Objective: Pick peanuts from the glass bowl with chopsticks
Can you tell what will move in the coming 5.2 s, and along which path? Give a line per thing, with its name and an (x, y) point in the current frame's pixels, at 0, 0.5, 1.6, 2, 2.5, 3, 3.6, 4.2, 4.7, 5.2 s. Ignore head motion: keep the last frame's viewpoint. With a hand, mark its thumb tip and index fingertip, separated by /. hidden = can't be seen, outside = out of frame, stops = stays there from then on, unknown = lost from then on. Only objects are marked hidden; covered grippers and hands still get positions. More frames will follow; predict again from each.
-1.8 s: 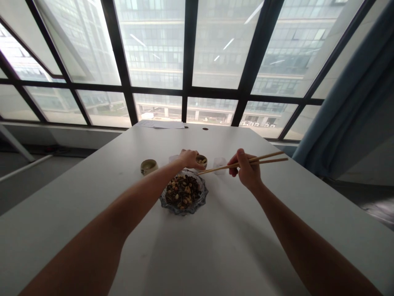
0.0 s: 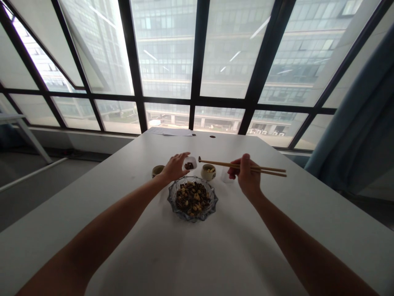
wooden chopsticks: (244, 167) (231, 173) (223, 190) (223, 194) (227, 193) (225, 193) (229, 187) (230, 192) (223, 212) (228, 189)
left hand: (188, 170)/(190, 153) (188, 171)/(187, 157) (168, 174)/(157, 162) (168, 176)/(158, 163) (168, 175)/(158, 164) (167, 177)/(158, 165) stops
right hand: (246, 151)/(232, 164) (222, 160)/(217, 173) (212, 183)/(212, 194) (220, 178)/(218, 196) (219, 182)/(216, 192) (218, 182)/(215, 195) (230, 174)/(229, 185) (232, 180)/(223, 189) (216, 219)/(210, 210) (230, 175)/(225, 187)

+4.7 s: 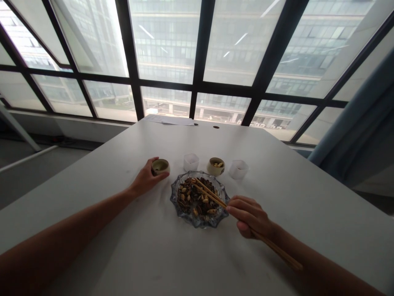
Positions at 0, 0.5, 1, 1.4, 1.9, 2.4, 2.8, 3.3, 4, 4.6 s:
wooden chopsticks: (241, 220) (243, 190) (249, 207) (246, 202) (301, 161) (317, 162) (309, 163) (325, 161) (237, 193) (238, 196)
translucent plastic cup: (238, 169) (238, 169) (238, 169) (238, 169) (238, 169) (244, 165) (245, 164) (242, 170) stops
left hand: (168, 173)/(159, 158) (168, 175)/(160, 157) (167, 171)/(155, 157) (167, 170)/(157, 157) (223, 165)/(217, 148) (240, 172)/(246, 151) (241, 173)/(248, 146) (241, 174)/(241, 152) (166, 150)/(167, 156) (162, 154)/(162, 156)
right hand: (232, 229)/(224, 216) (247, 174)/(238, 186) (245, 197)/(230, 200) (245, 191)/(231, 197) (310, 138)/(296, 159) (331, 143)/(308, 159) (312, 147)/(293, 161) (343, 139)/(302, 159) (222, 185)/(223, 199) (228, 183)/(222, 196)

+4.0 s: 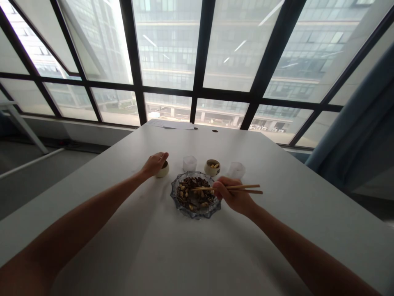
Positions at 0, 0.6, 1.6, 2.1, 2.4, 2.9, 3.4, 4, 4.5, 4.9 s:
wooden chopsticks: (228, 189) (228, 192) (236, 186) (239, 186) (236, 185) (235, 184) (242, 198) (238, 186) stops
left hand: (168, 152)/(168, 158) (164, 156)/(164, 158) (168, 161)/(164, 158) (169, 176)/(165, 160) (170, 176)/(164, 158) (170, 177)/(167, 160) (170, 175)/(165, 158) (169, 175)/(164, 158) (170, 175)/(164, 158) (170, 171)/(162, 159)
right hand: (214, 182)/(216, 195) (220, 180)/(216, 192) (236, 174)/(227, 183) (243, 172)/(234, 183) (241, 170)/(233, 183) (240, 170)/(234, 182) (237, 189)/(228, 192) (243, 174)/(232, 185) (243, 176)/(232, 186) (245, 172)/(234, 182)

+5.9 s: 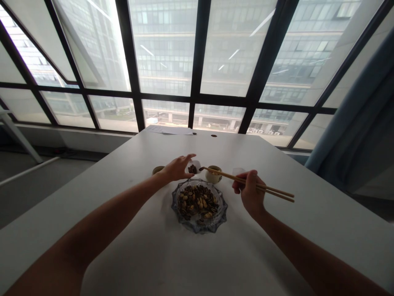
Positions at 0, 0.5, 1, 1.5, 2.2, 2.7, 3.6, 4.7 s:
wooden chopsticks: (247, 183) (235, 171) (239, 182) (254, 194) (236, 201) (237, 196) (236, 209) (232, 188)
left hand: (193, 175)/(196, 155) (195, 174)/(196, 156) (191, 171)/(188, 159) (162, 171)/(159, 163) (168, 177)/(160, 165) (168, 177)/(161, 165) (169, 181)/(160, 168) (165, 180)/(160, 164)
right hand: (253, 169)/(238, 178) (229, 160)/(222, 168) (226, 173)/(224, 186) (241, 176)/(241, 197) (218, 193)/(221, 208) (225, 185)/(223, 196) (216, 205)/(219, 208) (231, 177)/(229, 187)

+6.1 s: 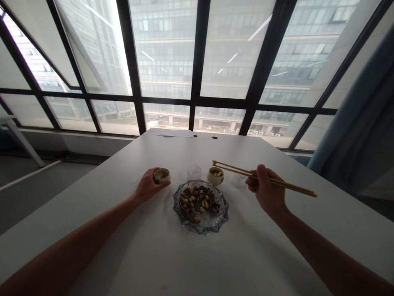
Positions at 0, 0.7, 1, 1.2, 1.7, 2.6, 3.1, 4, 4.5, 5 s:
wooden chopsticks: (263, 178) (259, 190) (259, 193) (256, 186) (278, 179) (236, 204) (256, 194) (247, 190) (247, 211) (244, 204)
left hand: (168, 181)/(160, 169) (223, 183)/(214, 170) (221, 183)/(219, 166) (222, 182)/(220, 165) (225, 181)/(216, 168) (162, 168)/(160, 165) (168, 175)/(161, 167) (169, 176)/(161, 166) (170, 182)/(161, 166) (170, 182)/(161, 167)
right hand: (258, 165)/(250, 174) (245, 182)/(248, 190) (243, 183)/(248, 192) (241, 181)/(243, 186) (267, 163)/(256, 182) (221, 194)/(225, 210) (239, 180)/(235, 194) (238, 178)/(233, 189) (233, 200)/(229, 202) (237, 192)/(230, 201)

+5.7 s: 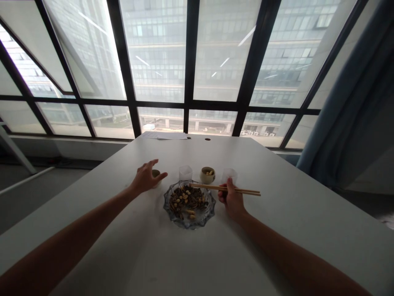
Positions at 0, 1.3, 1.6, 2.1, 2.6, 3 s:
wooden chopsticks: (227, 189) (224, 170) (226, 186) (232, 184) (232, 186) (229, 182)
left hand: (168, 174)/(160, 162) (191, 176)/(191, 158) (191, 175)/(186, 161) (162, 171)/(160, 166) (158, 173)/(151, 167) (162, 179)/(153, 168)
right hand: (229, 177)/(223, 187) (216, 162)/(213, 172) (215, 175)/(215, 188) (217, 177)/(220, 191) (217, 177)/(221, 191) (226, 169)/(225, 183)

